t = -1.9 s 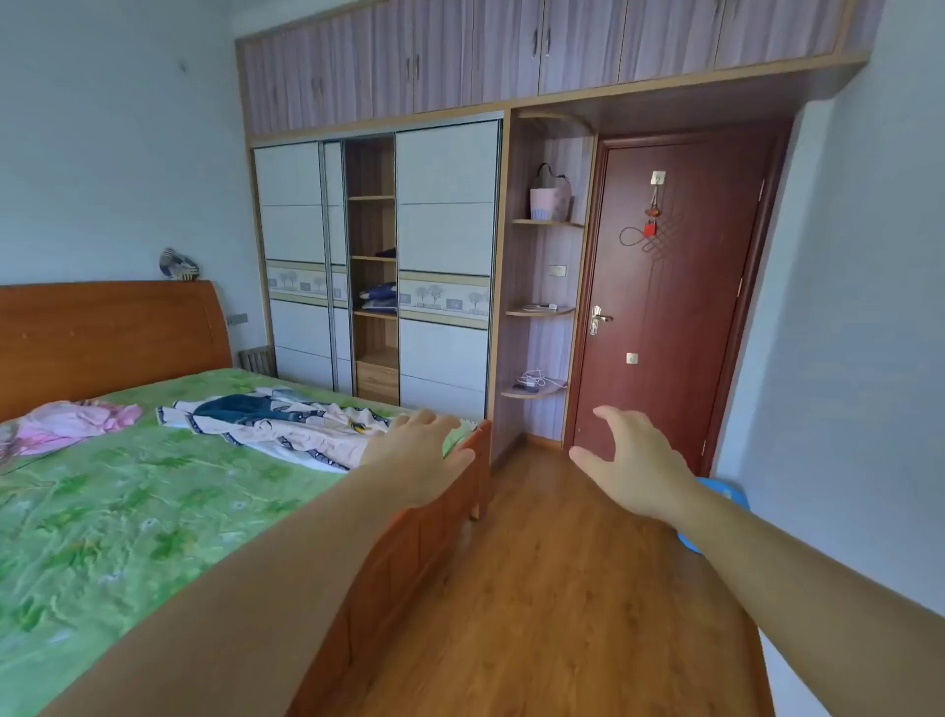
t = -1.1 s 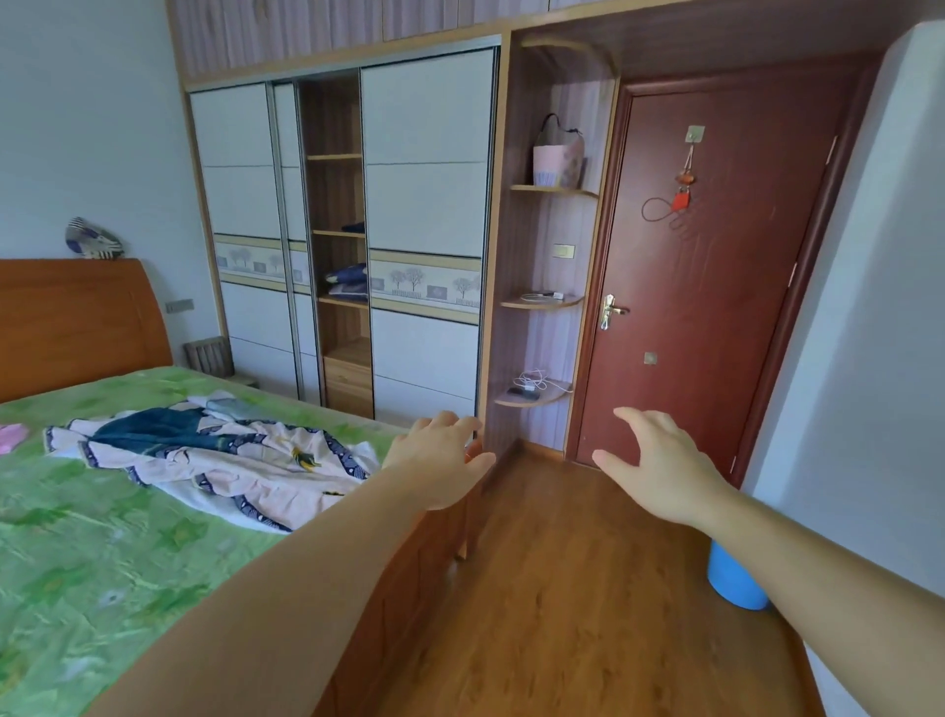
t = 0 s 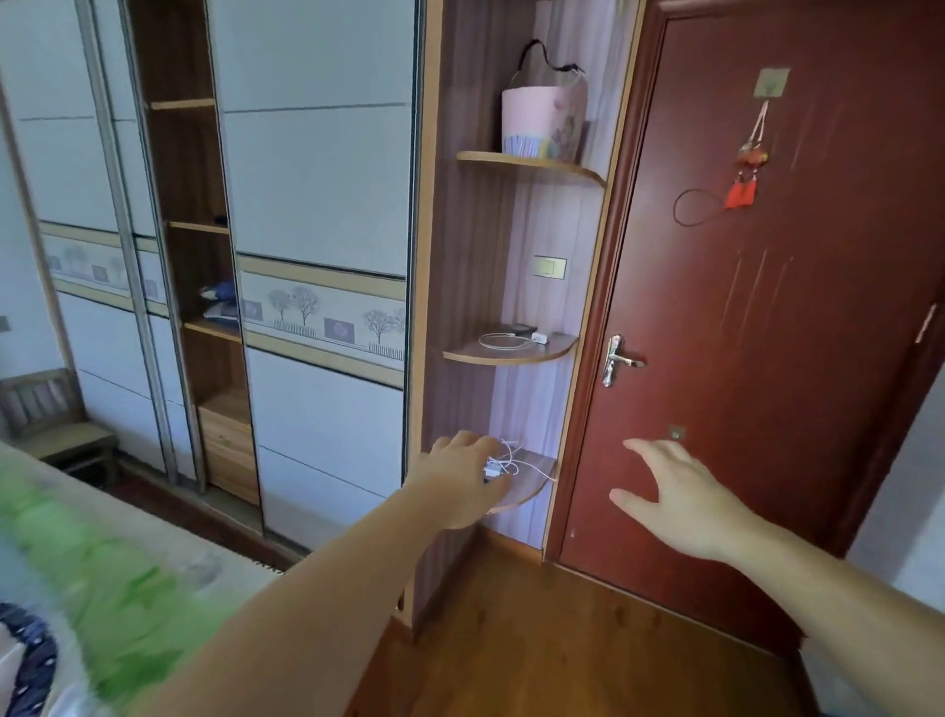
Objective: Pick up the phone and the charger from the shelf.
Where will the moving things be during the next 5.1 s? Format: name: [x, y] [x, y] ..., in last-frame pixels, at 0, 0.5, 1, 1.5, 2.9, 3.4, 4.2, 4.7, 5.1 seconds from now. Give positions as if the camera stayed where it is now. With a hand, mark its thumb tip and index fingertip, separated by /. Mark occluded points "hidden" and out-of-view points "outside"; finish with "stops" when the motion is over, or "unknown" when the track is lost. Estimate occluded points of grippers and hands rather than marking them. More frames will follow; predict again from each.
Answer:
phone in blue cartoon case: [518, 328] [518, 328] [518, 328] [518, 328] [511, 317] [501, 313] [511, 322] [458, 354] [415, 705]
white charger with looped cable: [536, 339] [536, 339] [536, 339] [536, 339] [533, 334] [542, 327] [557, 314] [495, 302] [438, 427]
left hand: [511, 472]/[500, 441] [528, 376]/[517, 360] [535, 333]/[524, 322] [513, 327]/[506, 322] [520, 321]/[505, 315] [509, 316]/[496, 311] [528, 321]/[504, 316] [476, 353]/[430, 339] [442, 649]/outside
right hand: [608, 484]/[623, 435] [581, 377]/[589, 353] [570, 334]/[573, 323] [541, 329]/[544, 323] [528, 336]/[529, 332] unknown

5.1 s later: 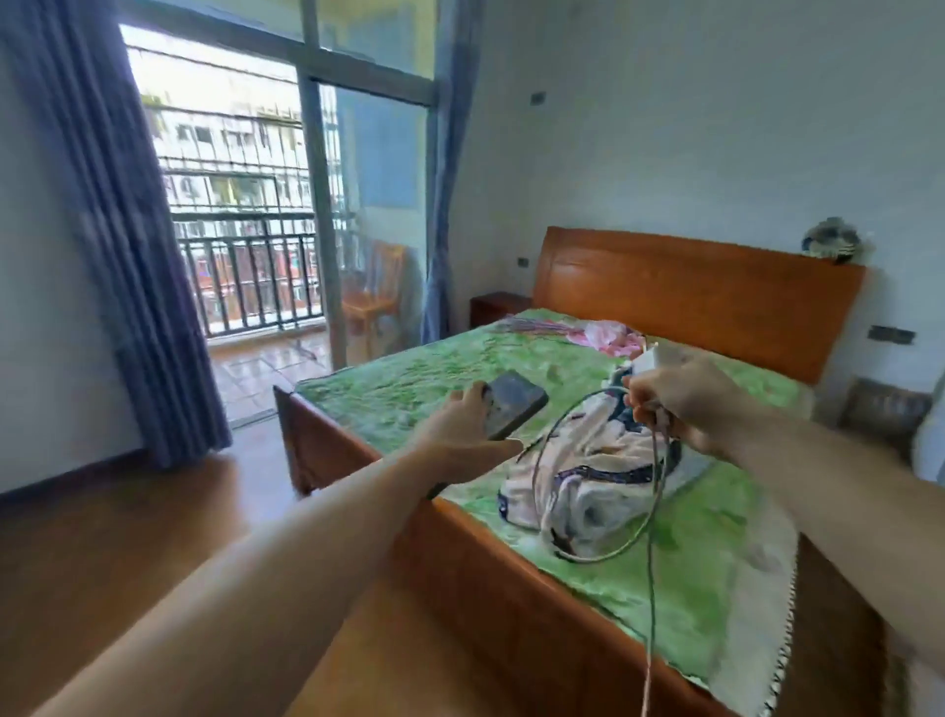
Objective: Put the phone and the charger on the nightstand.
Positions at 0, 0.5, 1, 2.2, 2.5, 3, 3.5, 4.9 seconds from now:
phone in blue cartoon case: [495, 418] [175, 435] [124, 356] [152, 272] [187, 264] [217, 257] [259, 246] [410, 242]
white charger with looped cable: [656, 368] [325, 356] [235, 319] [222, 274] [245, 265] [275, 249] [308, 244] [437, 242]
left hand: [523, 439]/[479, 379] [212, 451]/[180, 408] [154, 367]/[125, 339] [161, 282]/[159, 271] [195, 273]/[196, 265] [221, 266]/[226, 255] [261, 254]/[270, 246] [408, 247]/[417, 243]
right hand: [629, 392]/[630, 385] [306, 380]/[301, 357] [222, 335]/[219, 325] [205, 275]/[212, 275] [229, 263]/[238, 266] [261, 249]/[271, 248] [297, 244]/[307, 242] [430, 242]/[434, 243]

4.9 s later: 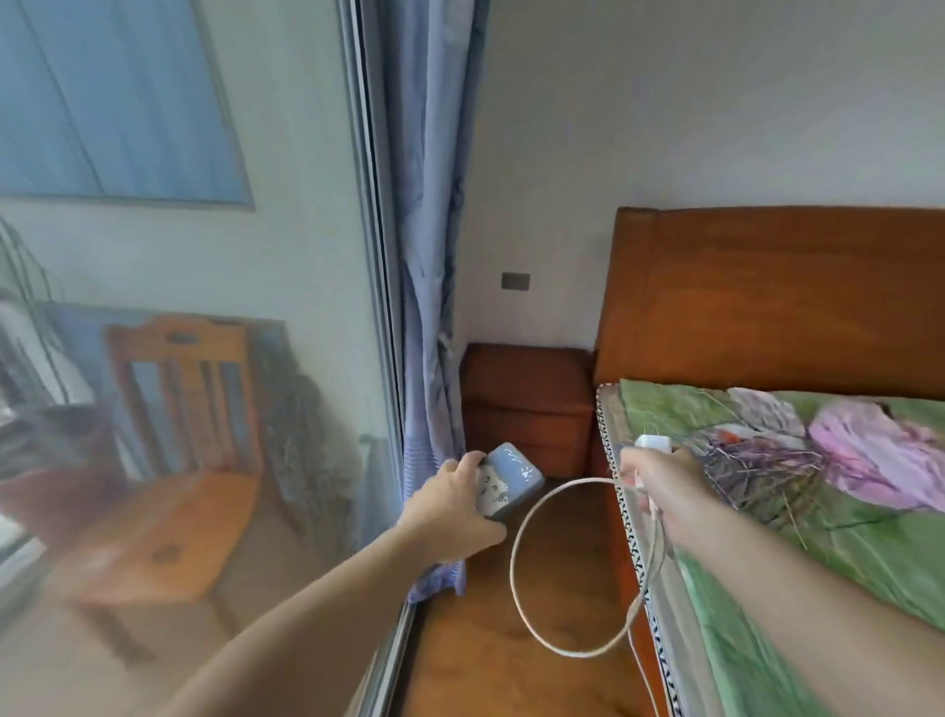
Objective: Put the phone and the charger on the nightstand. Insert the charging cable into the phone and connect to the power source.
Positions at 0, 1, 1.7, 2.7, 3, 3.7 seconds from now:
phone in blue cartoon case: [487, 491] [522, 302] [502, 287] [495, 364] stops
white charger with looped cable: [651, 451] [596, 272] [556, 283] [525, 360] [513, 365] [513, 355]
left hand: [500, 528]/[484, 452] [533, 313]/[522, 299] [513, 290]/[503, 283] [504, 368]/[493, 358] stops
right hand: [624, 467]/[630, 455] [581, 274]/[583, 271] [550, 284]/[553, 281] [525, 365]/[523, 353] [518, 366]/[509, 359] [514, 366]/[516, 369]

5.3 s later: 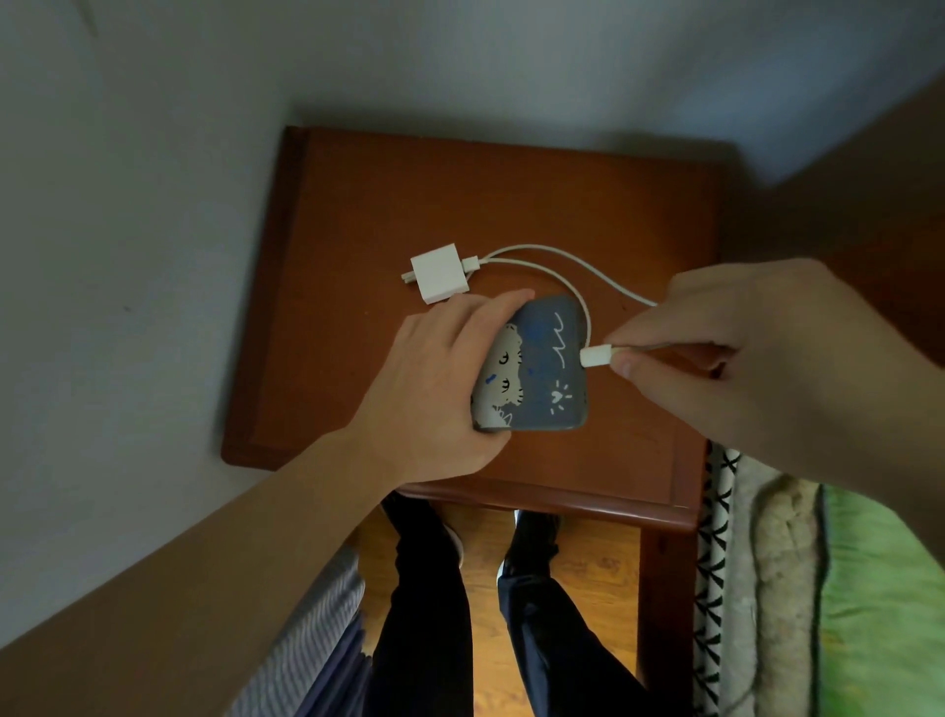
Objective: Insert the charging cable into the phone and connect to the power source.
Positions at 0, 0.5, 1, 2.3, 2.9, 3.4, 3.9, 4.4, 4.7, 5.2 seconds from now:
phone in blue cartoon case: hidden hidden [349, 373] [390, 229] [365, 199] stops
white charger with looped cable: hidden [448, 275] [529, 202] [511, 195] [492, 3] outside outside outside outside outside

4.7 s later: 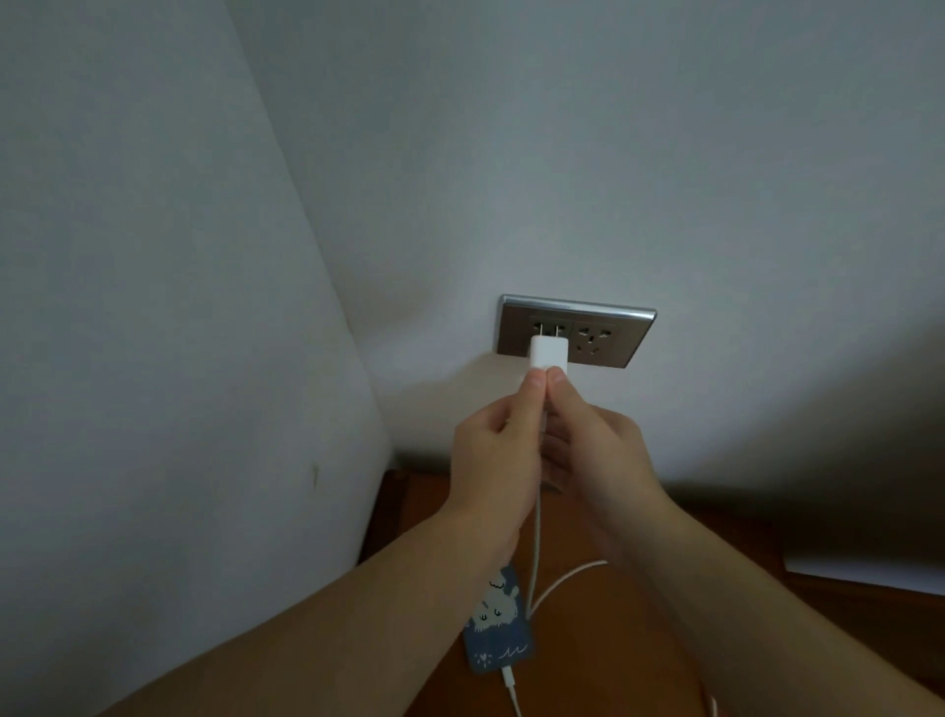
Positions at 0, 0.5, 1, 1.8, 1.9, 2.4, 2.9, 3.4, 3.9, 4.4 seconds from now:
left hand: [540, 366]/[580, 390] [549, 335]/[562, 386] [524, 321]/[535, 382] unknown
right hand: [552, 366]/[514, 394] [543, 337]/[517, 376] [569, 325]/[537, 393] unknown

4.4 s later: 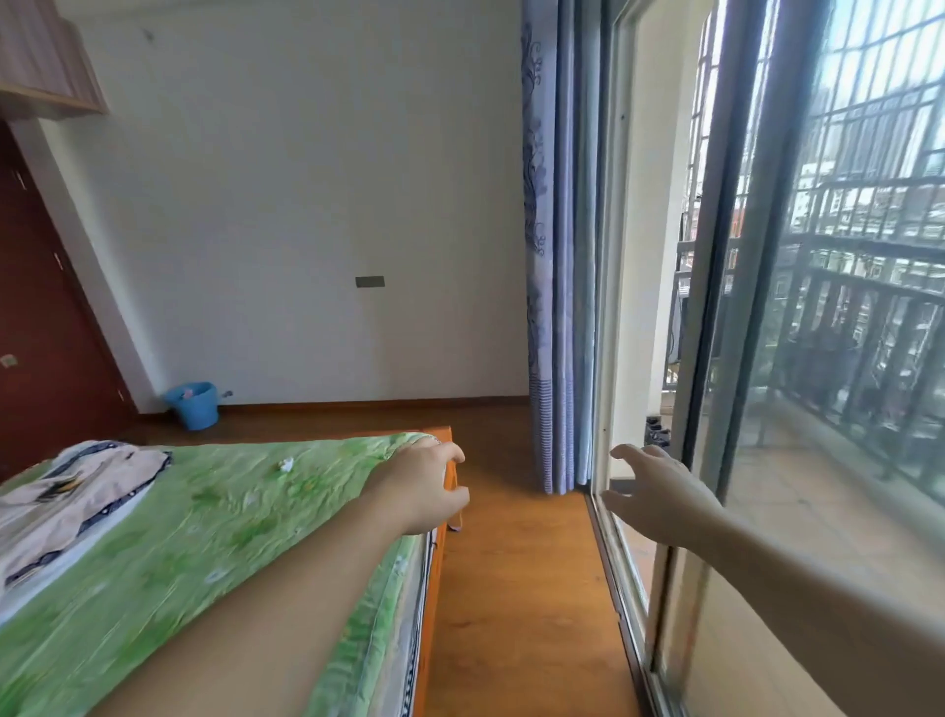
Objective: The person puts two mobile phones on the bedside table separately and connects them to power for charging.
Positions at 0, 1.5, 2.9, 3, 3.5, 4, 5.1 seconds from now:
left hand: [465, 483]/[464, 453] [445, 329]/[442, 324] [383, 290]/[375, 290] [375, 291]/[366, 291] [350, 294]/[338, 297] [277, 305]/[264, 308] [131, 316]/[116, 317]
right hand: [601, 489]/[609, 443] [493, 317]/[496, 307] [417, 281]/[418, 279] [408, 283]/[408, 281] [371, 283]/[367, 283] [300, 292]/[294, 291] [149, 303]/[140, 303]

